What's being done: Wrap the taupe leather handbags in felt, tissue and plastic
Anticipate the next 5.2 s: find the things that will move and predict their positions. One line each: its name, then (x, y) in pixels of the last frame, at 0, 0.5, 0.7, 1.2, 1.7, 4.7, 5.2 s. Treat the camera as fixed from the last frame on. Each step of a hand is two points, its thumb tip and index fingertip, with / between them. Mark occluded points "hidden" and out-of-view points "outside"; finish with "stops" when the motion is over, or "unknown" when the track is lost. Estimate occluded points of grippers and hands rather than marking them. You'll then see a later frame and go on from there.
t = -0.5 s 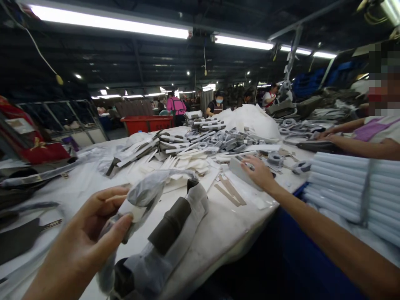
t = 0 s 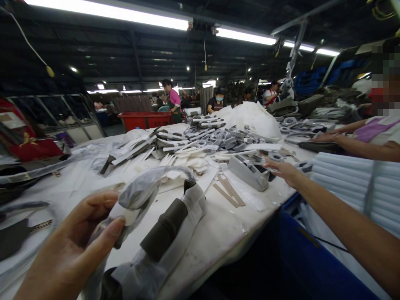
wrapped taupe handbag: (151, 247) (150, 246) (144, 251) (120, 286) (127, 281) hidden hidden
taupe leather handbag with gold clasp: (11, 239) (11, 239) (11, 239) (11, 239) (11, 239) outside outside
right hand: (265, 159)/(263, 167) (269, 177)/(271, 183) (244, 187)/(243, 174) (141, 220)/(161, 172) (159, 212)/(186, 170) unknown

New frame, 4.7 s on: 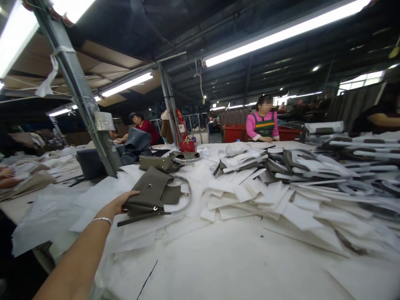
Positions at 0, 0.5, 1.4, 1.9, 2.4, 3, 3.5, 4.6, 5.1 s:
taupe leather handbag with gold clasp: (150, 192) (171, 217) outside outside outside outside outside outside outside
white wrapping sheet: hidden hidden hidden hidden (155, 205) (155, 205) (173, 219) (263, 285) outside
left hand: (141, 190)/(137, 197) (163, 238)/(167, 233) outside/(231, 295) outside outside unknown

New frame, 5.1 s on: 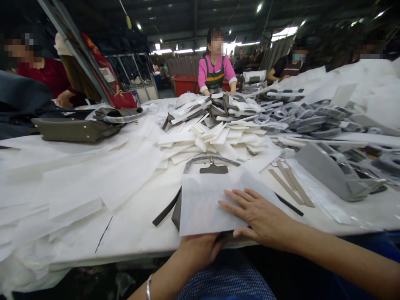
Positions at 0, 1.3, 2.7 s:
white wrapping sheet: (216, 203) (221, 195) (221, 195)
left hand: (225, 240)/(227, 219) (223, 212)/(220, 194) (224, 219)/(222, 199)
right hand: (233, 236)/(220, 204) (235, 208)/(224, 201) (239, 212)/(223, 204)

